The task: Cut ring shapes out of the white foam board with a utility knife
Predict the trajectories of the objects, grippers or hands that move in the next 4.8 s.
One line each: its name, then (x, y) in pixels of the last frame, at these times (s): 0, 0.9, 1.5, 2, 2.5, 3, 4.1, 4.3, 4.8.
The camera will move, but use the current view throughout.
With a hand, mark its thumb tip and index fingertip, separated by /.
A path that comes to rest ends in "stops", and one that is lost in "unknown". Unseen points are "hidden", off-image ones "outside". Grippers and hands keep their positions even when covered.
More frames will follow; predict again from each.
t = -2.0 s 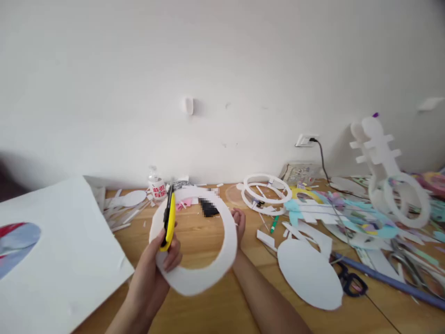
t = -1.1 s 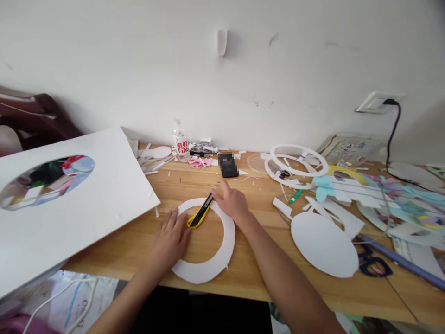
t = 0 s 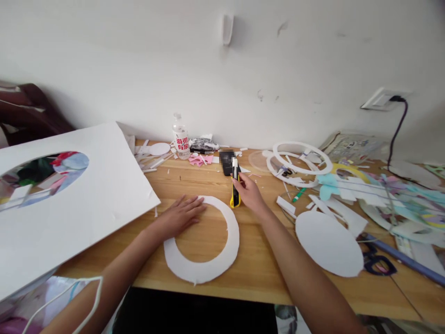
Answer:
white foam ring: (202, 239) (202, 235) (204, 234) stops
yellow and black utility knife: (235, 184) (230, 195) (235, 193) (228, 191) (227, 192) (227, 192) (227, 192) (227, 192) (232, 194)
left hand: (197, 218)/(207, 206) (232, 231)/(231, 209) (229, 223)/(228, 204) (229, 223)/(226, 200) (226, 219)/(226, 200) stops
right hand: (233, 179)/(230, 177) (231, 198)/(228, 191) (235, 196)/(234, 192) (234, 194)/(228, 188) (232, 195)/(228, 189) (233, 195)/(228, 189) (237, 196)/(227, 189) (238, 196)/(227, 189) (240, 199)/(232, 192)

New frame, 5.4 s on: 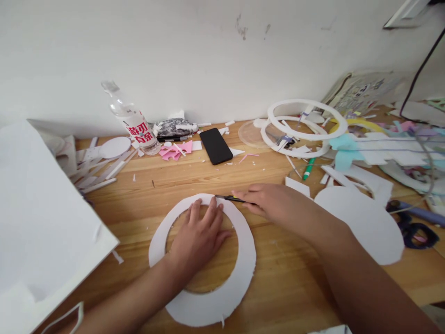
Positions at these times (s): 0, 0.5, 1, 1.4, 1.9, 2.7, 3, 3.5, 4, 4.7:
white foam ring: (202, 258) (201, 256) (200, 256) (200, 254) (199, 252) (202, 253) (205, 255) (203, 262) (210, 267) (228, 298)
yellow and black utility knife: (236, 199) (241, 202) (247, 211) (252, 218) (255, 228) (263, 243) (280, 225) (234, 197) (241, 200) (244, 211)
left hand: (228, 230)/(222, 207) (228, 231)/(221, 207) (226, 230)/(223, 207) (230, 229)/(222, 205) (233, 233)/(223, 206) (237, 231)/(223, 207) (234, 227)/(221, 206) (202, 206)/(204, 194) (198, 211)/(203, 194) (221, 233)/(228, 208)

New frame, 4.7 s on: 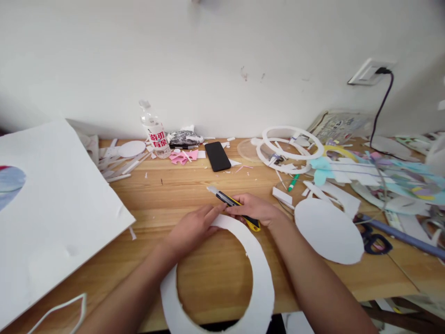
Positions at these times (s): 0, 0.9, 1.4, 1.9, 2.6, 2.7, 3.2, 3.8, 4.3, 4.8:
white foam ring: (217, 276) (222, 267) (208, 272) (144, 230) (166, 233) (165, 231) (212, 251) (196, 253) (188, 232) (189, 232)
yellow and black utility knife: (236, 208) (240, 203) (245, 202) (243, 191) (226, 194) (225, 197) (246, 200) (240, 190) (240, 197) (233, 200)
thin curved white foam strip: hidden (258, 222) (254, 209) (244, 204) (239, 228) (239, 228) (239, 228) (234, 213) (236, 212) (268, 199)
left hand: (215, 226)/(224, 206) (212, 217)/(210, 208) (210, 218)/(212, 209) (207, 203)/(211, 200) (211, 201)/(212, 201) (210, 200)/(212, 199) (182, 181)/(192, 184) (199, 208)/(204, 199) (212, 218)/(217, 203) (217, 223)/(220, 203)
right hand: (227, 209)/(227, 213) (232, 205)/(236, 210) (236, 202)/(240, 207) (236, 189)/(237, 194) (221, 198)/(221, 202) (219, 199)/(220, 201) (234, 201)/(239, 202) (237, 193)/(238, 195) (241, 200)/(235, 195) (234, 205)/(230, 202)

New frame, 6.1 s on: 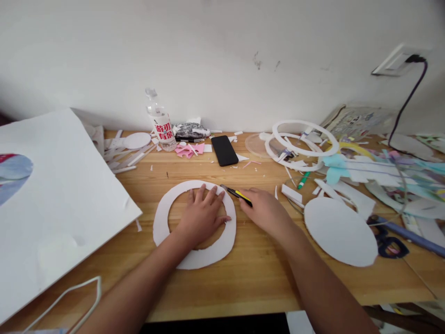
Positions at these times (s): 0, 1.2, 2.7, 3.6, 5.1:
white foam ring: hidden (195, 222) (195, 220) (200, 232) (232, 247)
yellow and black utility knife: (241, 196) (237, 197) (244, 214) (255, 232) (240, 209)
right hand: (243, 199)/(236, 192) (244, 203)/(237, 199) (252, 225)/(249, 224) (259, 245)/(255, 231) (238, 212)/(235, 209)

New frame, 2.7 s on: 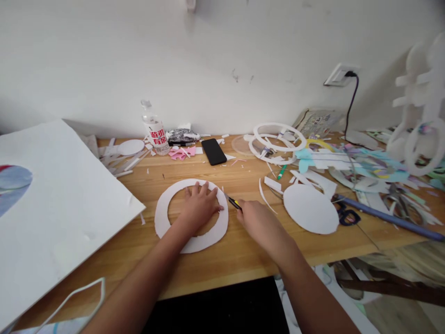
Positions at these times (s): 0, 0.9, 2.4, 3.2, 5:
white foam ring: (192, 215) (198, 225) (227, 235) (224, 236) (219, 194)
yellow and black utility knife: (235, 204) (245, 217) (232, 201) (311, 269) (280, 211)
left hand: (220, 208)/(217, 190) (204, 197)/(212, 192) (213, 204)/(218, 197) (215, 199)/(215, 190) (186, 310)/(196, 297)
right hand: (241, 210)/(239, 211) (247, 224)/(244, 215) (230, 203)/(227, 201) (293, 261)/(289, 258) (231, 302)/(227, 294)

